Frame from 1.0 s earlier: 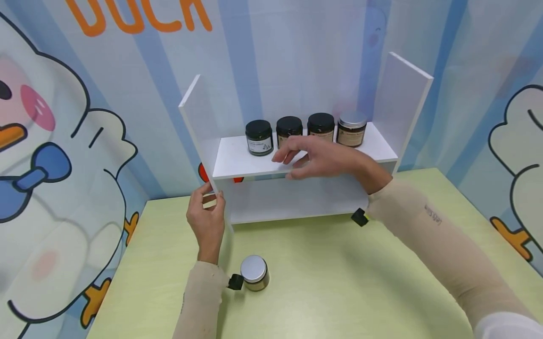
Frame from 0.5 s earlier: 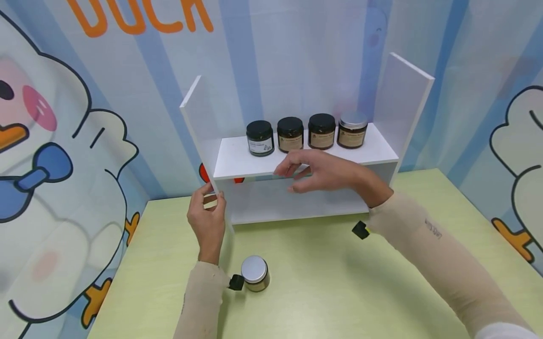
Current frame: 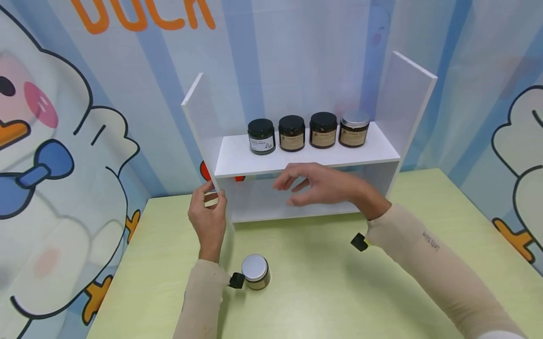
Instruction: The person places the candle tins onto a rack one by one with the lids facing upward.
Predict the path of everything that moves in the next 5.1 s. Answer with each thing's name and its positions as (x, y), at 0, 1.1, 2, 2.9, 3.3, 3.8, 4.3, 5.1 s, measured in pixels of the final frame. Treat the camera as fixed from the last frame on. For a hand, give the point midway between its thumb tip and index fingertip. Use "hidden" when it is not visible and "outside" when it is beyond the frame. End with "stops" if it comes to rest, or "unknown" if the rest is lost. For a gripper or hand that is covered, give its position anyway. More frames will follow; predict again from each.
amber candle jar with silver lid: (255, 271) (255, 271) (255, 271) (256, 272) (256, 272) (259, 271) (264, 269) (269, 270)
right hand: (280, 194) (270, 230) (261, 253) (252, 260) (250, 262) (253, 262) (258, 261) (262, 263)

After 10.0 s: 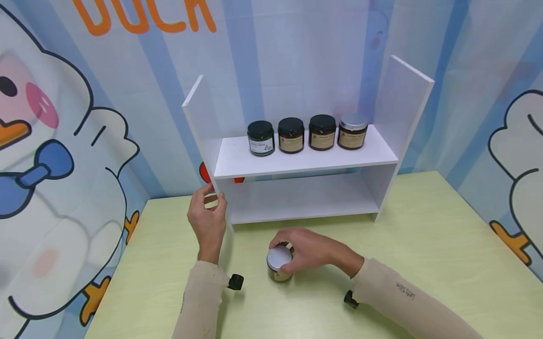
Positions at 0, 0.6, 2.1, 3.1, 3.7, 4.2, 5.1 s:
amber candle jar with silver lid: (280, 264) (282, 263) (285, 244) (285, 231) (285, 221) (283, 215) (277, 202)
right hand: (274, 253) (275, 251) (279, 234) (279, 221) (279, 212) (276, 205) (270, 194)

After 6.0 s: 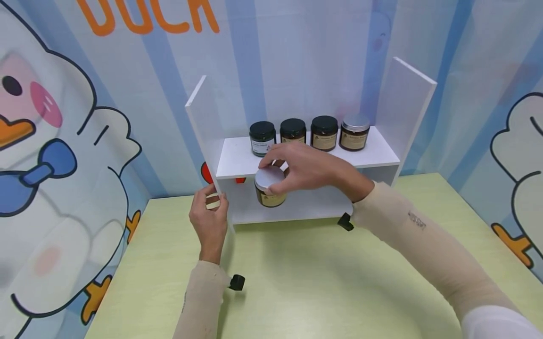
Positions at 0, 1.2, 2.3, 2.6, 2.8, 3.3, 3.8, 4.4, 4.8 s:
amber candle jar with silver lid: (271, 186) (253, 164) (245, 157) (242, 157) (240, 157) (236, 158) stops
right hand: (264, 179) (248, 159) (240, 151) (237, 151) (235, 151) (231, 152) stops

